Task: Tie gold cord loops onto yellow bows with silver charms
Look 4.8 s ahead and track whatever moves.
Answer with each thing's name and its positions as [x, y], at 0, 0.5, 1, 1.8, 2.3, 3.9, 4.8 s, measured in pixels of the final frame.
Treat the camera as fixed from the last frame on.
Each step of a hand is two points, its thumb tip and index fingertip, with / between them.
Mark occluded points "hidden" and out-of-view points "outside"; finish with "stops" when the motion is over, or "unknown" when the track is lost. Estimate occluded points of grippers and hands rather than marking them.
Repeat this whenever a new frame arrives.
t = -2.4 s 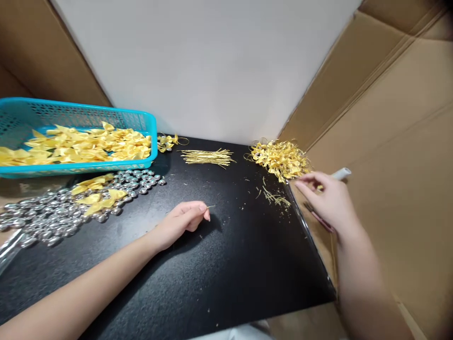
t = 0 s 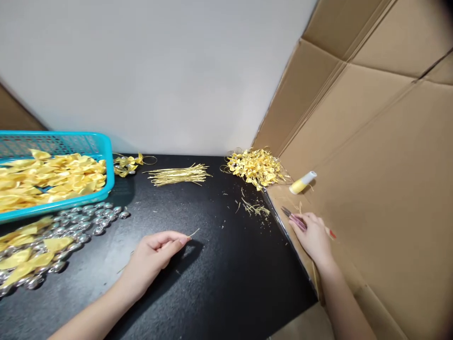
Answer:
gold cord: [191, 235] [221, 223] [223, 221] [224, 226] [223, 225] [161, 260] [189, 272]
pink thread snips: [296, 219] [289, 211] [230, 228] [232, 231] [233, 232] [261, 215] [295, 224]
left hand: [189, 238]/[188, 246] [219, 227]/[218, 235] [219, 220]/[221, 228] [223, 226]/[225, 237] [224, 227]/[224, 239] [210, 228]/[210, 238] [194, 187]/[198, 194]
right hand: [292, 221]/[293, 219] [288, 213]/[284, 216] [239, 229]/[230, 236] [235, 232]/[230, 239] [235, 232]/[232, 241] [272, 204]/[257, 208] [258, 238]/[253, 232]

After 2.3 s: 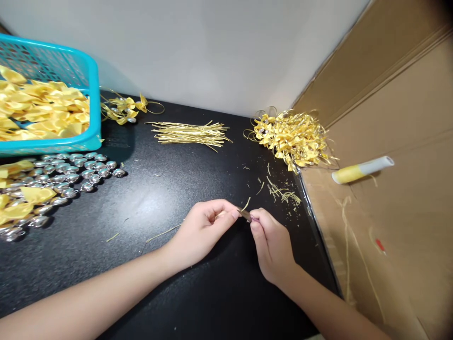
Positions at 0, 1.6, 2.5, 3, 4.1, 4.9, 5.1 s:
gold cord: [239, 210] [154, 239] hidden hidden outside [217, 285] [217, 278]
pink thread snips: [251, 219] [293, 205] [335, 228] stops
yellow ribbon bow: [26, 202] [26, 202] [26, 202] [26, 202] [26, 202] [14, 201] [12, 201]
left hand: [240, 213]/[238, 226] [222, 209]/[220, 219] unknown
right hand: [253, 220]/[247, 228] [312, 194]/[285, 192] [289, 240]/[279, 227] [201, 277]/outside [281, 267]/[263, 275] unknown

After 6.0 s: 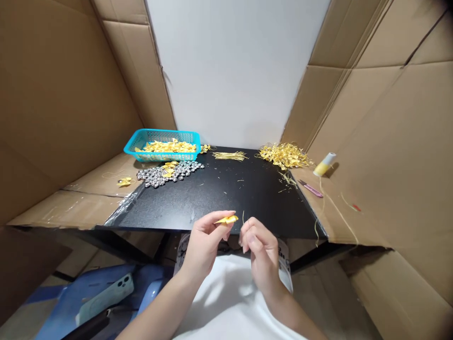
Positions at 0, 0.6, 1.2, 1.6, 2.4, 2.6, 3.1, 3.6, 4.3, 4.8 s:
gold cord: [243, 218] [246, 216] [248, 236] [243, 218] [244, 213] stops
yellow ribbon bow: [228, 220] [247, 224] [232, 235] [232, 227] [241, 222] [241, 221] [242, 221] [241, 223] [239, 223] [237, 224]
left hand: [234, 221]/[233, 216] [244, 228]/[238, 236] [237, 224]/[235, 230] [228, 218]/[226, 219] [237, 225]/[236, 229] [238, 224]/[235, 229] [240, 225]/[235, 228] [237, 227]/[233, 233] [234, 235]/[231, 241] [232, 227]/[231, 224]
right hand: [249, 234]/[249, 258] [252, 228]/[243, 246] [257, 222]/[248, 239] [243, 230]/[228, 231] [246, 238]/[248, 261] [244, 238]/[249, 263] [245, 238]/[250, 262] [244, 236]/[249, 259] [240, 236]/[237, 255] [237, 234]/[228, 246]

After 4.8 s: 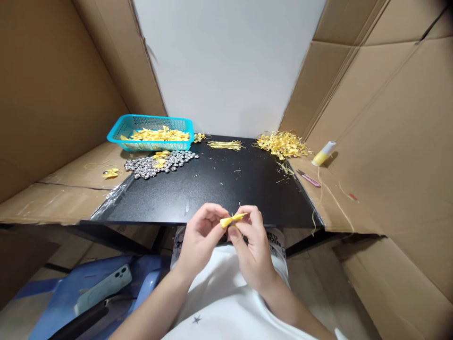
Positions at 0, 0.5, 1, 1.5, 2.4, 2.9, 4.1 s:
gold cord: [239, 205] [241, 213] [240, 210] [237, 217] [231, 228] [232, 223] [258, 196]
yellow ribbon bow: [232, 219] [230, 227] [229, 231] [234, 210] [228, 209] [230, 211] [233, 201]
left hand: [228, 220]/[226, 217] [225, 227]/[231, 218] [232, 233]/[234, 229] [230, 218]/[234, 204] [233, 210]/[230, 206] [231, 213]/[233, 210] [192, 167]/[190, 160]
right hand: [233, 227]/[224, 239] [230, 230]/[220, 237] [229, 230]/[222, 235] [237, 215]/[233, 215] [231, 207]/[230, 205] [234, 200]/[233, 206] [265, 175]/[266, 172]

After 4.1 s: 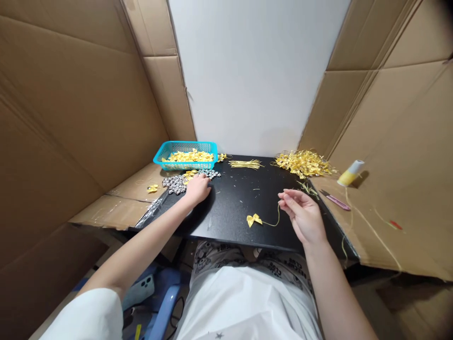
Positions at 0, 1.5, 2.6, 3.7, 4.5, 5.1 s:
gold cord: [278, 216] hidden [255, 237] [249, 231] [258, 202] [265, 175]
yellow ribbon bow: [254, 220] [254, 220] [254, 220] [254, 220] [258, 216] [262, 213]
silver bell charm: hidden [261, 219] hidden [245, 227] [252, 221] [260, 215]
left hand: [215, 184]/[214, 178] [264, 225]/[262, 218] [239, 215]/[248, 216] [248, 232]/[248, 224] [259, 214]/[259, 219] [275, 127]/[276, 134]
right hand: [284, 196]/[285, 192] [267, 227]/[263, 229] [260, 212]/[259, 213] [252, 234]/[250, 238] [255, 221]/[254, 222] [291, 199]/[287, 195]

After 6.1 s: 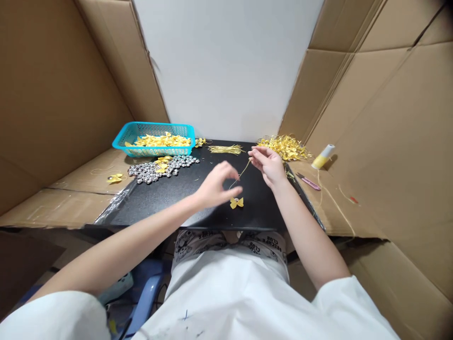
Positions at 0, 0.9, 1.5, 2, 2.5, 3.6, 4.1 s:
gold cord: [243, 171] [255, 189] [246, 168] [240, 165] [238, 162] [240, 168] [234, 165]
yellow ribbon bow: [236, 202] [235, 206] [235, 171] [233, 166] [233, 167] [235, 168] [235, 171]
silver bell charm: hidden [240, 202] [232, 175] hidden hidden hidden hidden
left hand: [241, 186]/[242, 181] [234, 209]/[236, 208] [234, 164]/[235, 169] [232, 159]/[233, 161] stops
right hand: [250, 148]/[252, 149] [257, 158]/[257, 159] [245, 149]/[245, 154] [244, 159]/[240, 159] [242, 163]/[240, 162] [245, 160]/[239, 159] [243, 155]/[247, 164]

